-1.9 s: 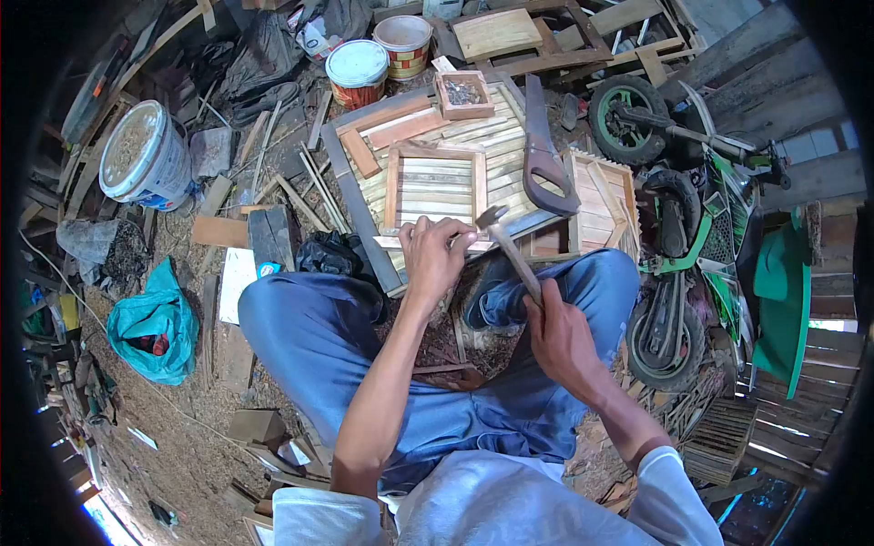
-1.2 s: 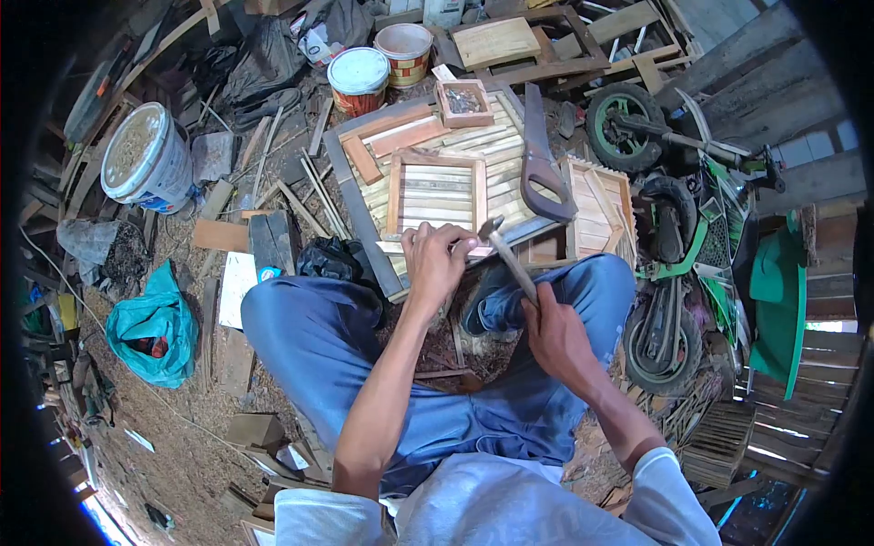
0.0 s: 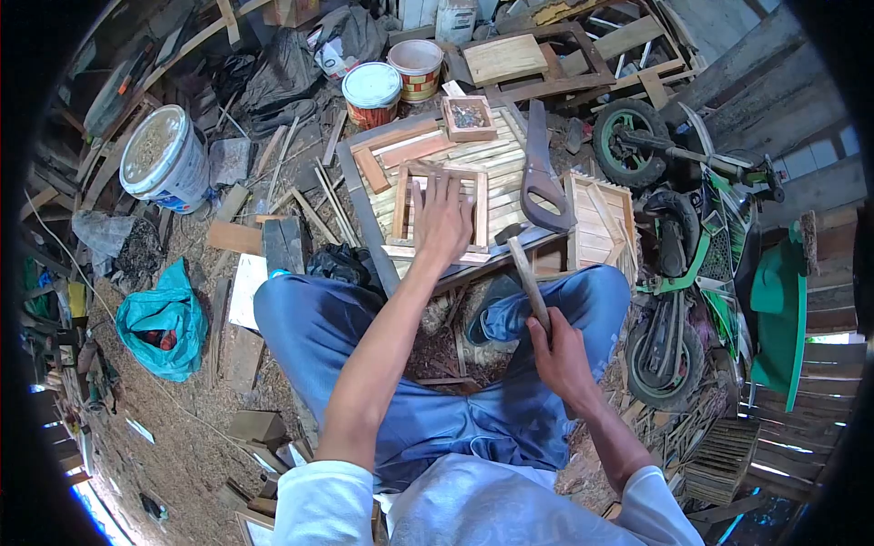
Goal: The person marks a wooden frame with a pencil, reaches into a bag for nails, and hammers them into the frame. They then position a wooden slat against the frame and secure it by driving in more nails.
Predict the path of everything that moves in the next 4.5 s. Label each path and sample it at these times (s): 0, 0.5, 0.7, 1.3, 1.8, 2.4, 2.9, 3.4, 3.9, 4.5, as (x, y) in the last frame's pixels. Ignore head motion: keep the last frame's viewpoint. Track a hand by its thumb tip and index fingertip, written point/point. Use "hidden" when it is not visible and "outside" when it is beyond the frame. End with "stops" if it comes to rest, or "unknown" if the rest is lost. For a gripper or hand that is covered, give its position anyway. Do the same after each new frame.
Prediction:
wooden-handled claw hammer: (527, 277) (511, 272) (510, 273) (515, 270) (509, 277) (516, 273) (509, 279) (504, 281) (524, 275) (512, 276)
left hand: (469, 197)/(455, 174) (465, 204)/(452, 173) (465, 204)/(448, 172) (459, 204)/(437, 173) (459, 205)/(433, 171) (458, 207)/(431, 179) stops
right hand: (532, 323)/(539, 321) (522, 312)/(536, 312) (524, 310)/(537, 310) (525, 309)/(539, 309) (524, 315)/(536, 315) stops

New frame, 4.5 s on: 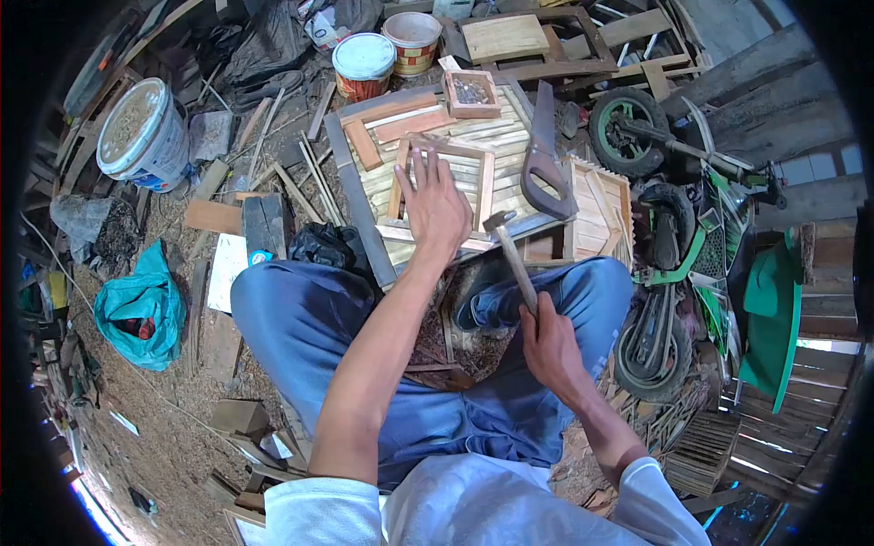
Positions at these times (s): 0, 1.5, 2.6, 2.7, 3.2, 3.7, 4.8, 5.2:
wooden-handled claw hammer: (518, 266) (541, 269) (535, 269) (509, 280) (523, 264) (536, 262) (522, 266) (519, 268)

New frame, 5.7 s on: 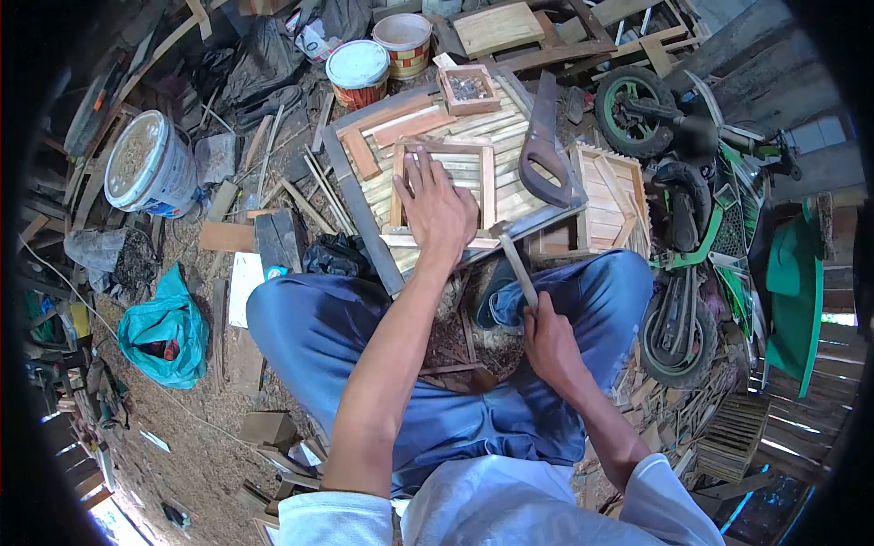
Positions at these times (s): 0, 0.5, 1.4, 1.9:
wooden-handled claw hammer: (520, 273) (521, 267) (560, 264) (600, 278)
left hand: (456, 188)/(431, 160) (457, 191)/(433, 165) (470, 190)/(458, 176) (490, 228)/(476, 214)
right hand: (531, 310)/(542, 310) (530, 312)/(543, 311) (557, 304)/(562, 305) (593, 318)/(593, 317)

